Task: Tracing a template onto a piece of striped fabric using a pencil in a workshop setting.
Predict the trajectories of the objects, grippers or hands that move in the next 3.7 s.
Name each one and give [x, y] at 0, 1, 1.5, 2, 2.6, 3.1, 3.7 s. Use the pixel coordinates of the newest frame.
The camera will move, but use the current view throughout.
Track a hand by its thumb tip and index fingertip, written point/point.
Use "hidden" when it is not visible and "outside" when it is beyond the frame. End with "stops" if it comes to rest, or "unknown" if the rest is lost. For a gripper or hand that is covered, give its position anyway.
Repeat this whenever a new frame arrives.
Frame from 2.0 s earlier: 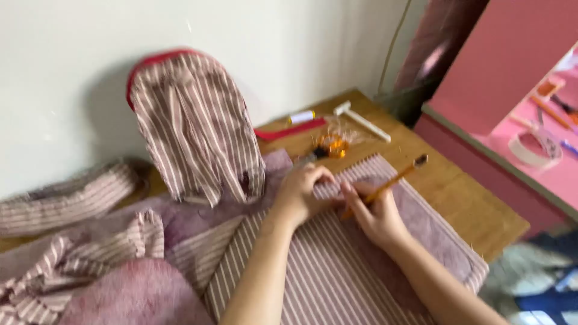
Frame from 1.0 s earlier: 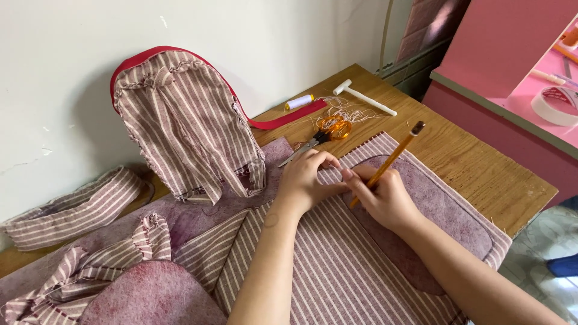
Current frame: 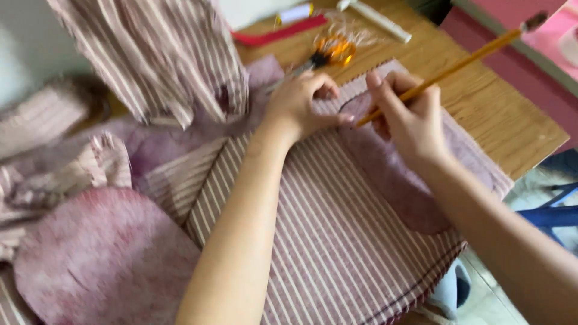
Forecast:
orange pencil with a dark end: [447, 71] [400, 117] [407, 113] [416, 103] [437, 109] [429, 116] [450, 110]
right hand: [374, 76]/[374, 108] [362, 104]/[357, 135] [360, 106]/[355, 138] [362, 103]/[357, 140] [370, 109]/[360, 142] [363, 117]/[356, 148] [381, 111]/[369, 144]

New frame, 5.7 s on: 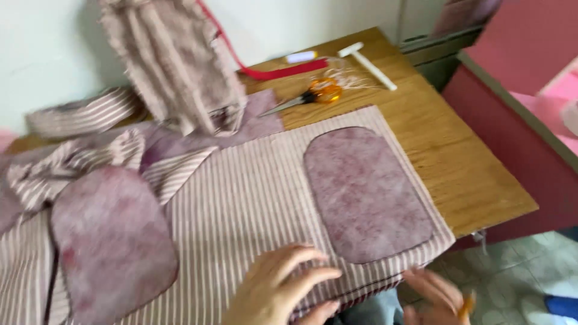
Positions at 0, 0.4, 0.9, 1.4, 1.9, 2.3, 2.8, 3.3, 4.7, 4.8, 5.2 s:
orange pencil with a dark end: [466, 309] [410, 284] [412, 280] [414, 273] [407, 271] [401, 271] [404, 272] [401, 272] [530, 134] stops
left hand: [334, 294]/[332, 263] [320, 273]/[321, 240] [321, 273]/[321, 239] [322, 273]/[321, 238] [319, 270]/[320, 238] [317, 271]/[320, 237] [315, 269]/[318, 238] [316, 270]/[318, 238] [409, 207]/[386, 148] stops
right hand: [399, 296]/[424, 273] [371, 273]/[392, 291] [375, 272]/[395, 290] [374, 271]/[394, 287] [367, 268]/[388, 284] [358, 272]/[384, 286] [358, 278]/[383, 287] [354, 276]/[378, 282] [524, 85]/[499, 93] stops

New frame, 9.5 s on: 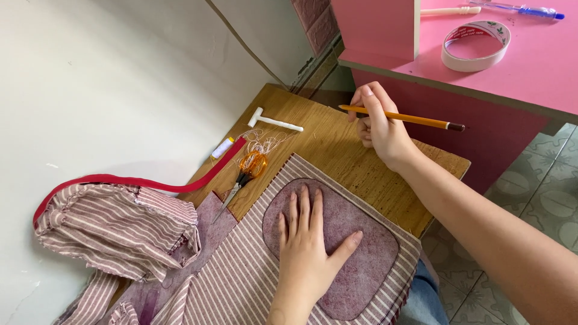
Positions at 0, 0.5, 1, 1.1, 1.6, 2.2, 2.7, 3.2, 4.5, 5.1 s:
orange pencil with a dark end: [402, 117] [396, 107] [337, 135] [333, 132] [341, 120] [342, 117] [340, 118] [341, 118] [318, 140] [317, 143]
left hand: [359, 233]/[317, 190] [355, 230]/[317, 191] stops
right hand: [364, 90]/[356, 105] [349, 97]/[351, 126] [298, 146]/[301, 143] [299, 145]/[303, 146] [301, 137]/[309, 143] [302, 134]/[310, 141] [301, 135]/[309, 142] [300, 135]/[309, 142] [294, 170]/[296, 170] [295, 170]/[298, 170]

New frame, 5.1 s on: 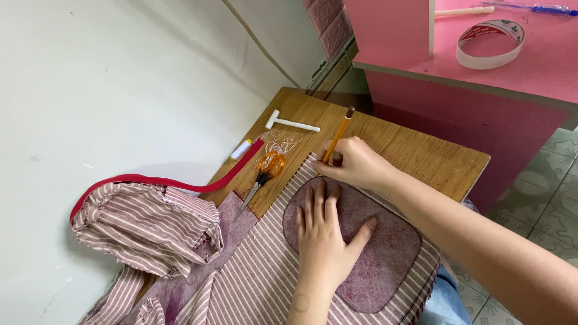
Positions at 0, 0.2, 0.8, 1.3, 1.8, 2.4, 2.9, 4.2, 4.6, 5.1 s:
orange pencil with a dark end: [336, 141] [335, 142] [339, 142] [340, 141] [339, 140] [340, 143] [339, 139] [341, 142] [343, 142] [349, 148]
right hand: [315, 167]/[317, 167] [315, 167]/[317, 168] [318, 169]/[321, 169] [317, 168]/[322, 169] [318, 168]/[322, 169] [317, 168]/[324, 169] [319, 166]/[327, 168] [321, 169]/[334, 168] [324, 167]/[340, 166] [324, 168]/[343, 166]

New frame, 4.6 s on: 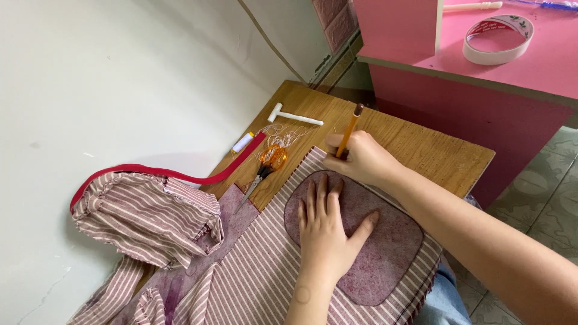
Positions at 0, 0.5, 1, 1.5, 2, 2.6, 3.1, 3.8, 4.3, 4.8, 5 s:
orange pencil with a dark end: [347, 135] [353, 142] [366, 138] [345, 116] [315, 140] [309, 145] [311, 143] [316, 139] [320, 134] [324, 127] [324, 126]
right hand: [326, 160]/[343, 159] [327, 161]/[346, 160] [319, 142]/[323, 136] [314, 144]/[314, 147] [293, 169]/[294, 164] [294, 174]/[295, 170] [296, 174]/[297, 170] [299, 170]/[303, 165] [303, 167]/[308, 161] [306, 163]/[313, 158] [307, 162]/[316, 157]

